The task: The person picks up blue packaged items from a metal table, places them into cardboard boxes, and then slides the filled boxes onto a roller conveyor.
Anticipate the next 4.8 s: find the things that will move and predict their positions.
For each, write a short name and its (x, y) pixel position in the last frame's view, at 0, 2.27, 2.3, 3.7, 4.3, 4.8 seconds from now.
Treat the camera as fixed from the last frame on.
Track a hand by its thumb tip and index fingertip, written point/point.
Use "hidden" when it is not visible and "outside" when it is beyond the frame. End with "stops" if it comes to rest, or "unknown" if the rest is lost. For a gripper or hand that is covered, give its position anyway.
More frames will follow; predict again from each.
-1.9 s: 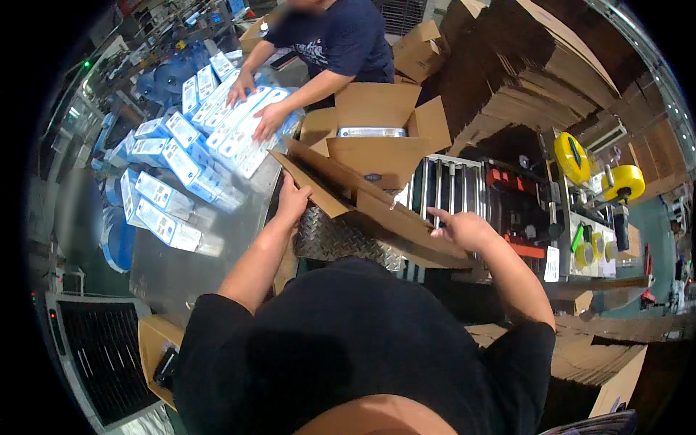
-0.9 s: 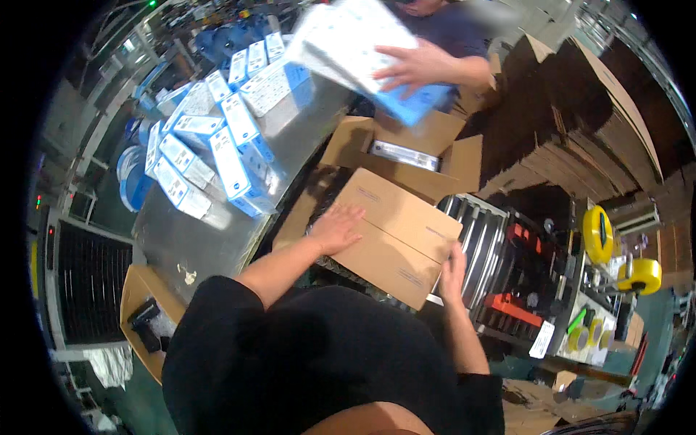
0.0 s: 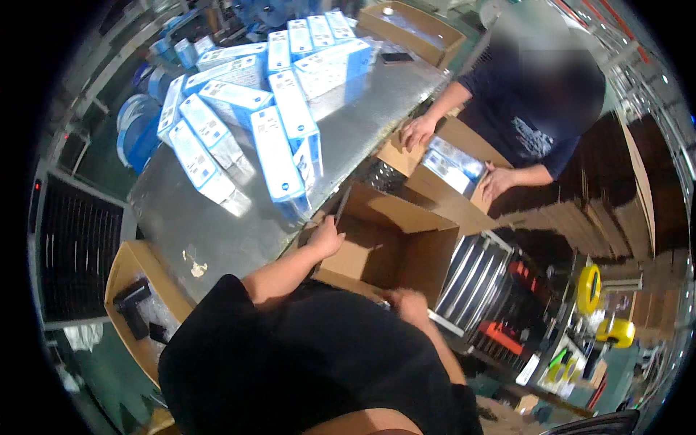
brown cardboard box: (386, 248) (370, 233) stops
bunch of blue and white packages: (256, 136) (290, 115) (302, 111) (339, 234) (339, 234) hidden
bunch of blue and white packages: hidden hidden hidden (189, 131) (189, 131) (202, 121)
left hand: (353, 227)/(339, 216) (233, 185)/(235, 166) (241, 191)/(247, 171) (171, 322)/(170, 318) (234, 198)/(227, 170) (224, 158)/(215, 152)
right hand: (393, 308)/(387, 293) (326, 195)/(330, 161) (346, 197)/(349, 165) (328, 262)/(340, 259) (367, 223)/(370, 223) (250, 109)/(256, 92)

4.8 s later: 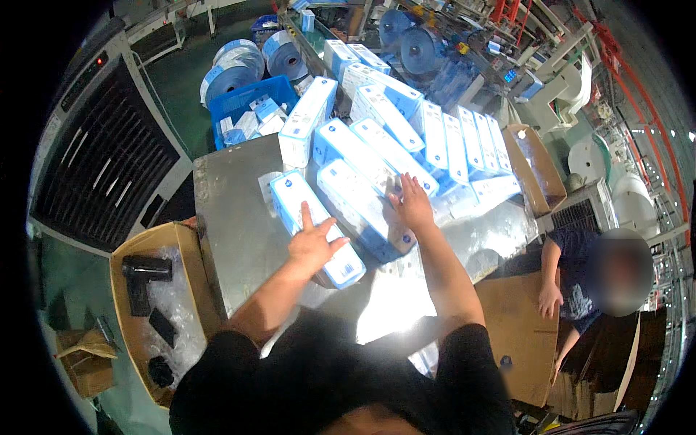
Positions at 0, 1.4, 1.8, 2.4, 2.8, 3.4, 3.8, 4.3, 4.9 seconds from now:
brown cardboard box: (430, 353) (430, 353) (434, 371) (429, 373) (461, 392) (501, 419) outside outside hidden
bunch of blue and white packages: (350, 204) (477, 398) (429, 373) (436, 369) hidden hidden hidden hidden hidden
left hand: (341, 243)/(329, 223) (409, 391)/(398, 383) (400, 349)/(403, 336) (400, 354)/(420, 327) (418, 391)/(437, 368) (474, 416)/(493, 393) (472, 433)/(489, 425) (461, 430)/(472, 427) (484, 405)/(490, 402)
right hand: (387, 200)/(399, 184) (494, 412)/(499, 384) (436, 395)/(450, 373) (450, 382)/(468, 376) (446, 401)/(464, 394) (491, 421)/(500, 421) outside unknown

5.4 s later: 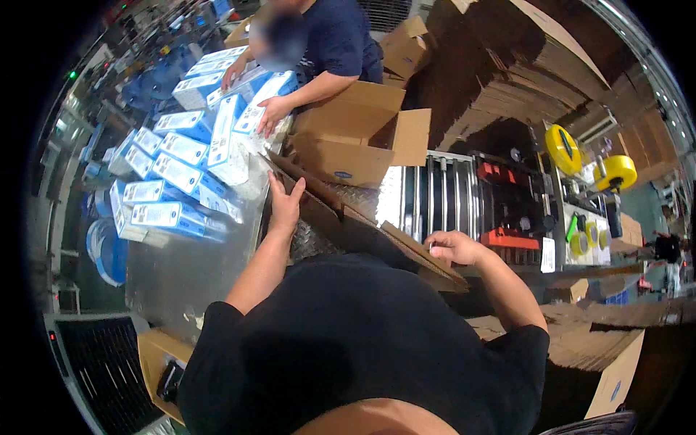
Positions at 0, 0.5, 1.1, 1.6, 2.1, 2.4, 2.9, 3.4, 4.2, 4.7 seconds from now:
brown cardboard box: (359, 226) (388, 202) (350, 204) (369, 197) (317, 199) (285, 196) stops
bunch of blue and white packages: hidden hidden (186, 189) (186, 189) (186, 189) (186, 189) (185, 184) (193, 233) (172, 190) (296, 175)
left hand: (304, 178)/(274, 163) (341, 240)/(352, 203) (315, 202)/(304, 185) (292, 186)/(306, 190) (276, 206)/(271, 208) (203, 202)/(201, 203) (181, 187)/(174, 185) (196, 266)/(177, 252) (169, 244)/(161, 224) (230, 228)/(210, 200)
right hand: (428, 252)/(426, 245) (408, 234)/(403, 213) (418, 211)/(427, 203) (441, 219)/(445, 194) (344, 259)/(339, 250) (288, 200)/(285, 189) (209, 173)/(217, 143) (221, 223)/(235, 215) (218, 217)/(214, 196) (359, 183)/(348, 147)

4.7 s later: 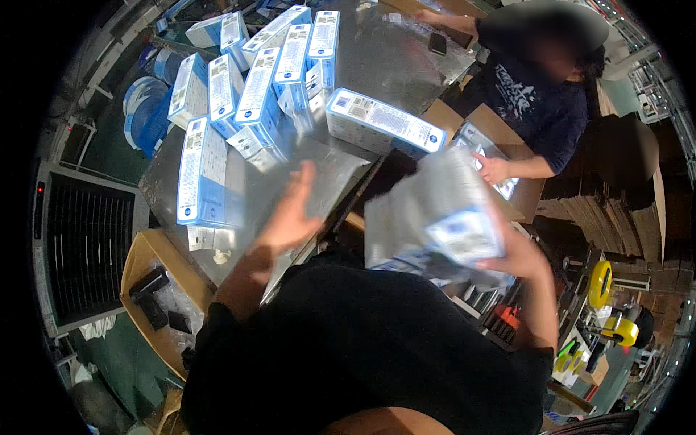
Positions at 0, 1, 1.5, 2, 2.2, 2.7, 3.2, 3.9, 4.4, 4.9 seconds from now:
bunch of blue and white packages: (435, 223) (375, 215) stops
bunch of blue and white packages: hidden hidden hidden hidden hidden (254, 115) (267, 100) (262, 169) (264, 188) (397, 134)
small clear plastic packet: hidden hidden hidden (182, 327) (163, 318) (353, 195) hidden hidden hidden hidden
left hand: (325, 218)/(313, 172) (212, 317)/(212, 320) (220, 327)/(215, 324) (181, 328)/(180, 327) (163, 310)/(163, 309) (341, 205)/(341, 194) (256, 106)/(244, 100) (244, 162)/(221, 140) (241, 171)/(250, 168) (314, 219)/(318, 177)
right hand: (474, 258)/(479, 215) (390, 244)/(394, 243) (377, 244)/(376, 233) (375, 239)/(375, 225) (372, 241)/(374, 228) (352, 215)/(355, 200) (357, 96)/(373, 85) (312, 169)/(335, 157) (295, 196)/(301, 195) (437, 231)/(440, 189)

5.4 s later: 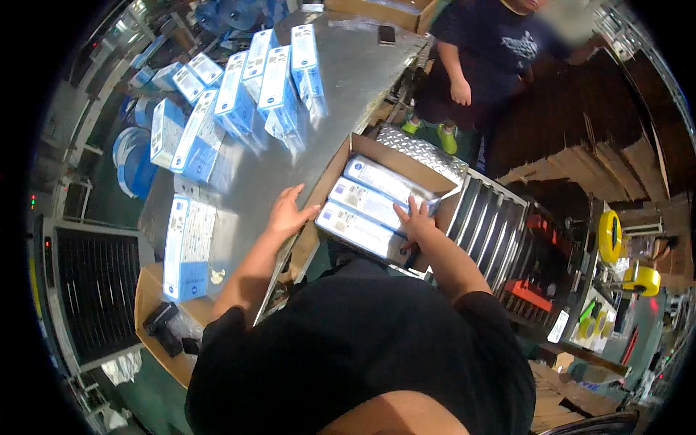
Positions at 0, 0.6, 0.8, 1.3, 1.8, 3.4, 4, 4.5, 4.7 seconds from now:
brown cardboard box: (381, 207) (379, 209) (373, 221) (481, 234) (533, 246) hidden hidden hidden hidden
brown cardboard box: hidden outside outside outside outside (430, 263) (453, 248) (445, 248) (412, 230)
bunch of blue and white packages: (375, 209) (387, 197) hidden hidden hidden hidden hidden hidden hidden
left hand: (316, 210)/(298, 186) (350, 213)/(348, 181) (341, 221)/(331, 191) (447, 262)/(452, 220) (514, 265)/(521, 229) (371, 179)/(373, 164) (382, 232)/(397, 190) (413, 251)/(427, 229) (368, 215)/(358, 192)
right hand: (408, 244)/(397, 206) (421, 193)/(432, 176) (391, 247)/(405, 227) (479, 242)/(495, 228) (530, 254)/(541, 251) (465, 298)/(469, 293) (492, 266)/(499, 240) (472, 278)/(489, 254) (454, 253)/(464, 247)

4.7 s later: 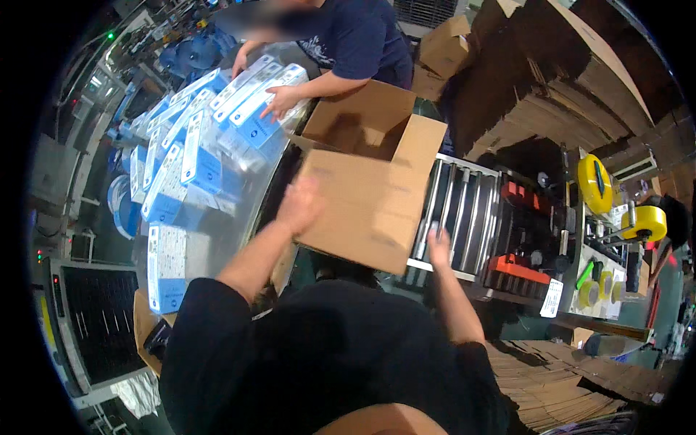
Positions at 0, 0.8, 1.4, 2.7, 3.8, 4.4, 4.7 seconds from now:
brown cardboard box: (357, 209) (357, 197) (357, 225) stops
bunch of blue and white packages: hidden (176, 180) (173, 189) (204, 177) (256, 113) (328, 198) (330, 195)
left hand: (317, 202)/(308, 182) (299, 198)/(288, 189) (177, 265)/(159, 241) (194, 195)/(182, 175) (228, 217)/(228, 186) (234, 248)/(230, 242) (227, 269)/(223, 265)
right hand: (422, 235)/(435, 228) (363, 256)/(359, 246) (244, 198)/(237, 176) (219, 184)/(234, 175) (293, 158)/(301, 115) (342, 214)/(341, 182) (341, 216)/(331, 192)

